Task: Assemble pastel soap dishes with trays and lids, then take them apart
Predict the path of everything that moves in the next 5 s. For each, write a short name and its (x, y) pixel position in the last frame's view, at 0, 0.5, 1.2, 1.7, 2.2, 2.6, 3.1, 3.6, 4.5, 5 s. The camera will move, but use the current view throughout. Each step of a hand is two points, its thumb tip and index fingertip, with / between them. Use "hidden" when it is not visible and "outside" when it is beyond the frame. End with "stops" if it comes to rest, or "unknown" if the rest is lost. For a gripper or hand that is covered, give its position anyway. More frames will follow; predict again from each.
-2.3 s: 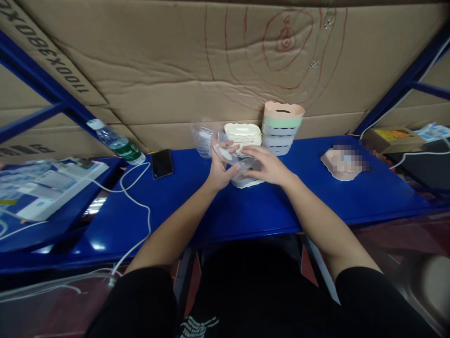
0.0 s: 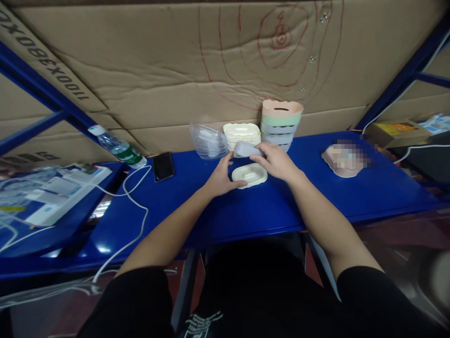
gray soap dish: (247, 150) (295, 124) (307, 119) (304, 120) (294, 107) (294, 91) (294, 104) (284, 104) stops
cream drain tray: (250, 175) (245, 162) (243, 124) (245, 127) (245, 123) stops
clear plastic lid with sticker: (344, 156) (344, 156) (344, 156) (344, 156) (344, 156) (344, 156) (344, 156) (342, 155) (257, 172) (258, 172)
pink soap dish: (343, 161) (343, 161) (343, 161) (343, 161) (343, 161) (343, 161) (343, 161) (340, 160) (257, 176) (258, 176)
left hand: (247, 185)/(233, 150) (238, 178)/(238, 161) (235, 133)/(235, 122) (239, 134)/(238, 122) (291, 130)/(290, 128) (292, 102)/(292, 102) (293, 109)/(291, 102) (280, 149)/(284, 133) (254, 189)/(249, 162) (253, 188)/(248, 161)
right hand: (250, 156)/(252, 154) (307, 121)/(302, 124) (332, 119)/(315, 121) (324, 119)/(315, 123) (279, 134)/(289, 119) (310, 126)/(338, 102) (302, 125)/(316, 110) (334, 148)/(346, 142) (264, 189)/(247, 163) (263, 191)/(252, 163)

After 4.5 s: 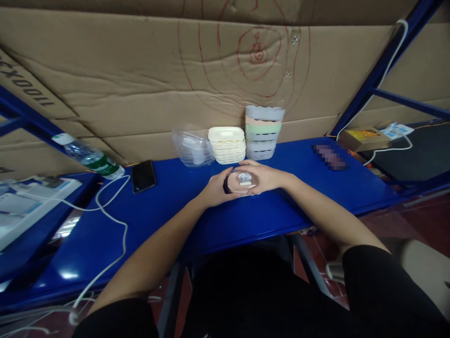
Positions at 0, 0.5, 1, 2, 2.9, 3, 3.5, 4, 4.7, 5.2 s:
clear plastic lid with sticker: (243, 178) (245, 178) (243, 172) (184, 130) (190, 136) stops
pink soap dish: (243, 182) (244, 181) (245, 183) (242, 183) (242, 181) (242, 179) (237, 174) (243, 161) (269, 146) (271, 144)
cream drain tray: hidden hidden hidden hidden hidden hidden (241, 178) (231, 175) (233, 133) (234, 131)
left hand: (240, 195)/(234, 168) (239, 194)/(234, 168) (232, 177)/(228, 161) (186, 133)/(174, 130) (224, 171)/(218, 156) (235, 189)/(229, 165) (242, 190)/(223, 158) (240, 187)/(220, 157) (233, 156)/(234, 110) (231, 144)/(238, 123)
right hand: (250, 195)/(232, 170) (249, 196)/(237, 169) (246, 186)/(243, 168) (242, 192)/(238, 169) (246, 196)/(239, 173) (246, 194)/(239, 172) (244, 192)/(238, 160) (250, 181)/(246, 153) (271, 169)/(263, 141) (268, 169)/(274, 136)

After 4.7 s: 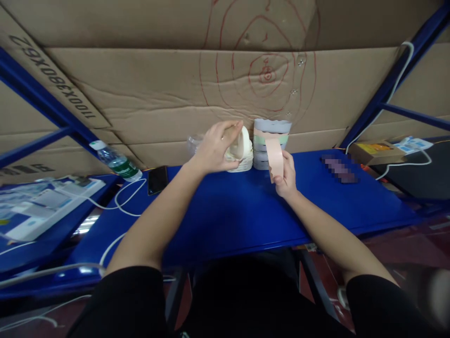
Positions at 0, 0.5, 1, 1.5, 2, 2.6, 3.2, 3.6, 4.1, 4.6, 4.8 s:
pink soap dish: (274, 157) (275, 155) (272, 156) (299, 143) (292, 133) (280, 116) (280, 119) (273, 117) stops
left hand: (240, 165)/(242, 124) (239, 154)/(246, 134) (240, 151)/(242, 140) (280, 160)/(274, 110) (292, 158)/(293, 113) (276, 128)/(274, 117) (278, 118)/(274, 96) (252, 174)/(251, 165) (240, 193)/(240, 186) stops
right hand: (276, 179)/(269, 152) (273, 179)/(280, 148) (274, 180)/(277, 150) (306, 160)/(291, 137) (315, 168)/(287, 137) (272, 169)/(283, 139) (274, 166)/(286, 137) (275, 162)/(274, 167) (252, 188)/(250, 186) (248, 174)/(244, 169) (238, 155)/(235, 147)

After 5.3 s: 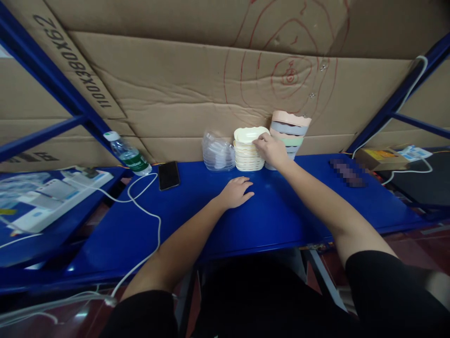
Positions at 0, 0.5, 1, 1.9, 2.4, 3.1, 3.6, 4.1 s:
pink soap dish: (291, 119) (291, 119) (291, 119) (291, 119) (291, 119) (294, 119) (305, 96) (252, 178)
cream drain tray: (250, 135) (253, 164) (263, 186) (258, 192) stops
left hand: (253, 194)/(252, 185) (243, 171)/(246, 160) (250, 191)/(259, 192) (252, 192)/(252, 185) (242, 152)/(240, 145) (284, 126)/(285, 115) (292, 115)/(294, 105) (242, 166)/(240, 172)
right hand: (259, 145)/(254, 144) (260, 177)/(253, 176) (267, 176)/(265, 174) (265, 186)/(264, 184) stops

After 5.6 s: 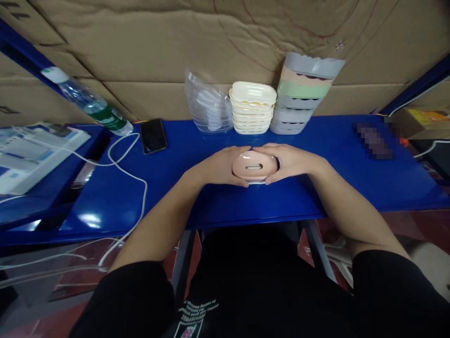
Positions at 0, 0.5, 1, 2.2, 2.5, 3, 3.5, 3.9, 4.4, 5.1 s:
clear plastic lid with sticker: (207, 94) (207, 94) (207, 94) (213, 93) (199, 63) (251, 111) (246, 154) (249, 152) (251, 158) (250, 158)
left hand: (249, 189)/(253, 149) (249, 189)/(252, 151) (248, 185)/(250, 151) (217, 90)/(202, 92) (203, 81)/(192, 77) (222, 127)/(217, 133) (231, 123)/(230, 141) (246, 167)/(240, 127) (244, 176)/(246, 144) (240, 180)/(246, 148)
right hand: (265, 185)/(248, 152) (265, 187)/(247, 153) (262, 184)/(247, 151) (260, 181)/(248, 146) (260, 182)/(248, 147) (265, 148)/(276, 100) (256, 168)/(249, 127) (258, 172)/(253, 125) (259, 180)/(251, 140) (260, 183)/(249, 143)

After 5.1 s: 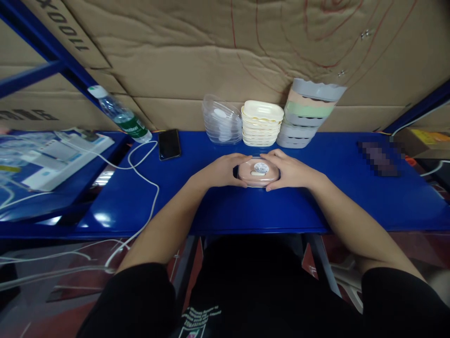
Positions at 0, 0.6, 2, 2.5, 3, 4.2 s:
clear plastic lid with sticker: (258, 169) (258, 170) (272, 161) (306, 153) (338, 146) (343, 146)
pink soap dish: (258, 173) (258, 174) (271, 165) (306, 157) (336, 150) (342, 149)
left hand: (247, 189)/(254, 159) (246, 187)/(249, 156) (247, 177)/(251, 162) stops
right hand: (265, 193)/(257, 155) (265, 194)/(258, 155) (273, 173)/(261, 158) unknown

